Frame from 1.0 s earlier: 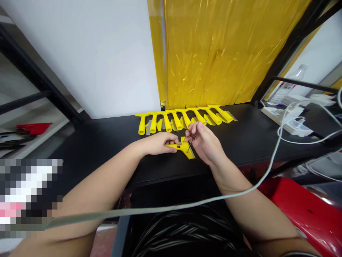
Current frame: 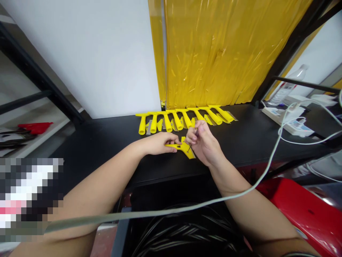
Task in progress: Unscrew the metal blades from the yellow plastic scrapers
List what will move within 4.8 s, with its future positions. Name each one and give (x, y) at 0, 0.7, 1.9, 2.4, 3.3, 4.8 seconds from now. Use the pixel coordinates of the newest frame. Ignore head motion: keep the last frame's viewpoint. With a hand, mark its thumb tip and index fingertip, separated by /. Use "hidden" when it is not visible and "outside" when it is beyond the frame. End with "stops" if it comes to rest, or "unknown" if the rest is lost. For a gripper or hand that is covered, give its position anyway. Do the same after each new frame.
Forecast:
yellow plastic scraper handle: (178, 147) (178, 147) (177, 142) (176, 140) (171, 129) (170, 129)
small screwdriver: (192, 141) (195, 124) (188, 131) (188, 127) (192, 128) (191, 128)
left hand: (177, 152)/(175, 148) (176, 152)/(178, 147) (176, 146)/(179, 141) (174, 144)/(179, 140) (171, 135)/(174, 128) (170, 135)/(174, 128)
right hand: (199, 122)/(195, 130) (186, 130)/(188, 130) (182, 138)/(182, 134) (183, 131)/(183, 131) (183, 134)/(184, 125) (181, 135)/(181, 131)

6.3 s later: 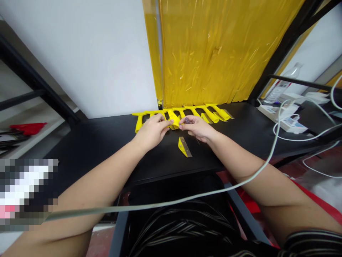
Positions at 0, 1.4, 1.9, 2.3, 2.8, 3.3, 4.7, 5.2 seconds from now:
yellow plastic scraper handle: (168, 124) (166, 123) (155, 130) (177, 125) (198, 107) (197, 109) (123, 100) (122, 125)
metal blade with yellow clamp plate: (184, 147) (184, 147) (184, 147) (184, 147) (186, 150) (141, 148) (132, 128) (132, 128)
small screwdriver: (196, 136) hidden (188, 134) hidden hidden hidden (201, 125) (214, 117)
left hand: (169, 128)/(173, 123) (164, 126)/(168, 121) (163, 120)/(160, 114) (179, 115)/(170, 115) (184, 147)/(187, 149) (140, 149)/(146, 149) (131, 119)/(125, 113) (126, 131)/(122, 130)
right hand: (178, 128)/(180, 124) (182, 128)/(181, 127) (180, 142)/(180, 140) (177, 131)/(177, 123) (197, 113)/(198, 111) (195, 115)/(195, 112) (196, 115)/(191, 112) (215, 105)/(220, 100)

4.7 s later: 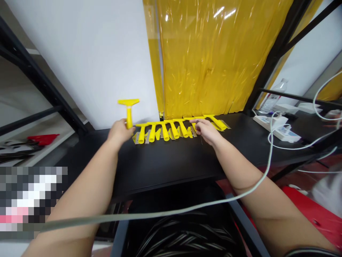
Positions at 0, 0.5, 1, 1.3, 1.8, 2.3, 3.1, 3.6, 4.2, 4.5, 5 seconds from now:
yellow plastic scraper handle: (129, 114) (127, 136) stops
small screwdriver: (199, 136) (212, 128) (226, 129) (227, 124) (219, 122) (215, 106) (230, 104) (243, 119) (238, 124) (235, 125) hidden
left hand: (136, 130)/(131, 125) (131, 141)/(127, 141) (121, 130)/(120, 129) (119, 127)/(118, 129) (123, 130)/(121, 131) stops
right hand: (194, 126)/(190, 123) (212, 116)/(217, 112) (227, 115)/(229, 114) (230, 112)/(230, 114) (212, 119)/(219, 117) (208, 115)/(213, 116) (228, 108)/(231, 107) (249, 111)/(251, 113) (235, 115)/(237, 116) (235, 116)/(235, 116) (220, 124)/(222, 122)

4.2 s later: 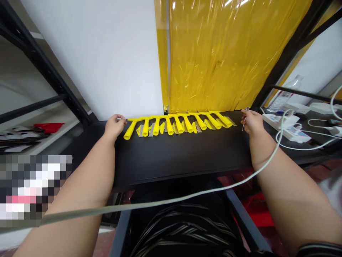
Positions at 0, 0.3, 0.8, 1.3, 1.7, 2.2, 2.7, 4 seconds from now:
small screwdriver: (244, 121) (241, 122) hidden hidden hidden hidden (189, 147) hidden
yellow plastic scraper handle: (223, 119) (223, 119) (223, 119) (224, 118) (224, 107) (187, 112) (172, 127) (169, 144)
left hand: (125, 122)/(125, 120) (125, 122)/(125, 124) (122, 122)/(122, 121) (124, 124)/(125, 122) (124, 122)/(124, 119) (175, 131)/(176, 128) (180, 128)/(178, 125) (171, 152)/(166, 144)
right hand: (242, 112)/(244, 113) (241, 113)/(241, 113) (225, 120)/(227, 118) (224, 122)/(228, 120) (230, 114)/(232, 115) (197, 122)/(202, 122) (182, 154)/(182, 144) (232, 124)/(231, 121)

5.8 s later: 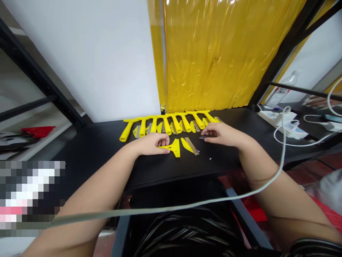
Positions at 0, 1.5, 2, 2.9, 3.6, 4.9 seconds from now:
yellow plastic scraper handle: (168, 147) (168, 147) (168, 147) (168, 147) (168, 147) (161, 126)
metal scraper blade: (192, 146) (194, 147) (195, 149) (199, 153) (206, 138) (180, 114)
left hand: (170, 153)/(166, 147) (169, 153)/(168, 147) (169, 153)/(168, 147) (169, 152)/(168, 147) (169, 153)/(168, 146) (164, 130)/(167, 122)
right hand: (205, 142)/(202, 139) (191, 143)/(189, 140) (190, 145)/(188, 141) (203, 167)/(199, 159) (217, 141)/(217, 140) (184, 114)/(183, 115)

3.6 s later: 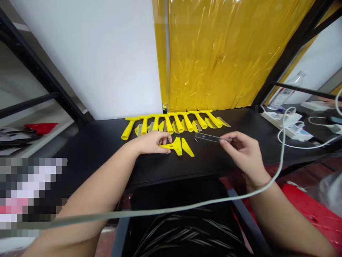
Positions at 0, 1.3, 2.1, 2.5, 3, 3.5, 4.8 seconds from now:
yellow plastic scraper handle: (169, 146) (162, 125) (176, 123) (177, 122) (179, 121) (168, 121) (171, 125)
metal scraper blade: (208, 138) (183, 113) (185, 104) (185, 104) (185, 109) (185, 115) (184, 123)
left hand: (170, 153)/(170, 145) (165, 129)/(169, 121) unknown
right hand: (220, 141)/(220, 140) (186, 113)/(185, 114) (185, 112)/(191, 111) (187, 110)/(192, 110) (185, 112)/(192, 112) (188, 114)/(188, 110) (181, 119)/(185, 116)

